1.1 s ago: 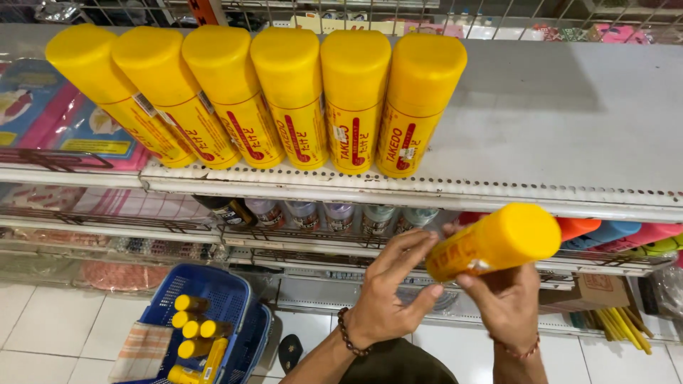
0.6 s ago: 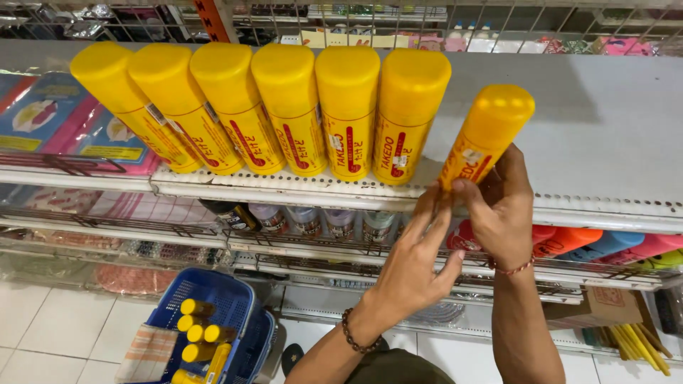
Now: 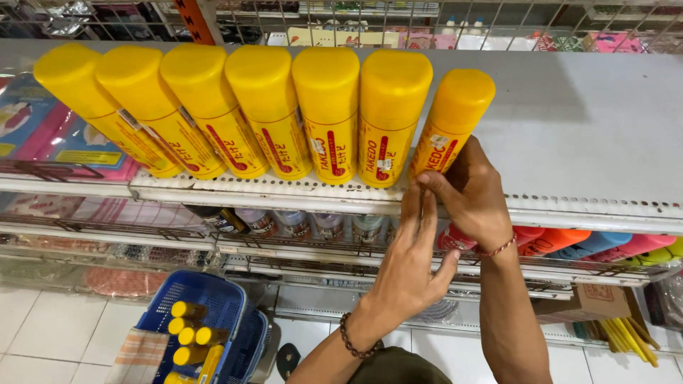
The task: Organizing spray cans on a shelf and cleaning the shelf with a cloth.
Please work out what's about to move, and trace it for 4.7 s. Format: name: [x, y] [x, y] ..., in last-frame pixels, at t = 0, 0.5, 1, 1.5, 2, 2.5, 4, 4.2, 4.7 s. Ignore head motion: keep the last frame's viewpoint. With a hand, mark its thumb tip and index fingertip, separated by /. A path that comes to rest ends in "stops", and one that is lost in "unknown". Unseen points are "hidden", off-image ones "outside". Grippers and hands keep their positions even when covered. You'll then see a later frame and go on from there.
slim yellow Takedo spray can: [450, 126] [447, 124] [441, 122] [444, 122] [444, 122] [445, 122] [444, 138] stops
left hand: [457, 253]/[426, 192] [454, 253]/[424, 191] [451, 253]/[423, 192] [444, 248]/[419, 191] [443, 249]/[422, 191] [442, 249]/[424, 193] [409, 256]/[387, 216] [376, 276]/[367, 248] [290, 303]/[283, 283]
right hand: [424, 173]/[439, 141] [429, 180]/[441, 136] [421, 177]/[433, 148] [422, 177]/[437, 148] [422, 177]/[436, 149] [424, 175]/[436, 147] [433, 173]/[464, 132] [462, 220]/[490, 201] [301, 296]/[296, 282]

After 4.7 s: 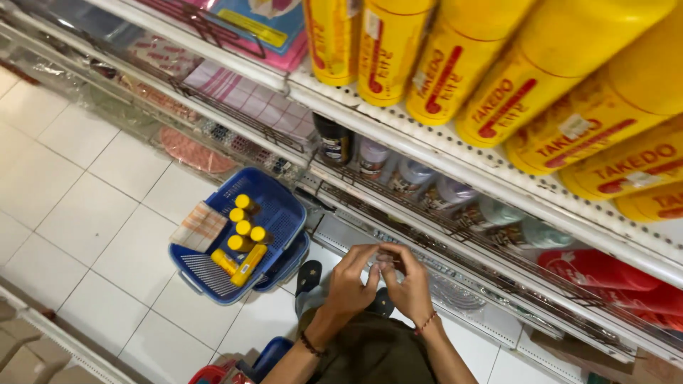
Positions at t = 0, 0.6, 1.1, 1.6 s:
left hand: [376, 265]/[378, 244] [277, 241]/[276, 233] [268, 236]/[265, 220] [278, 244]/[275, 229]
right hand: [385, 260]/[385, 245] [289, 263]/[289, 241] [283, 260]/[284, 241] [282, 251]/[281, 235]

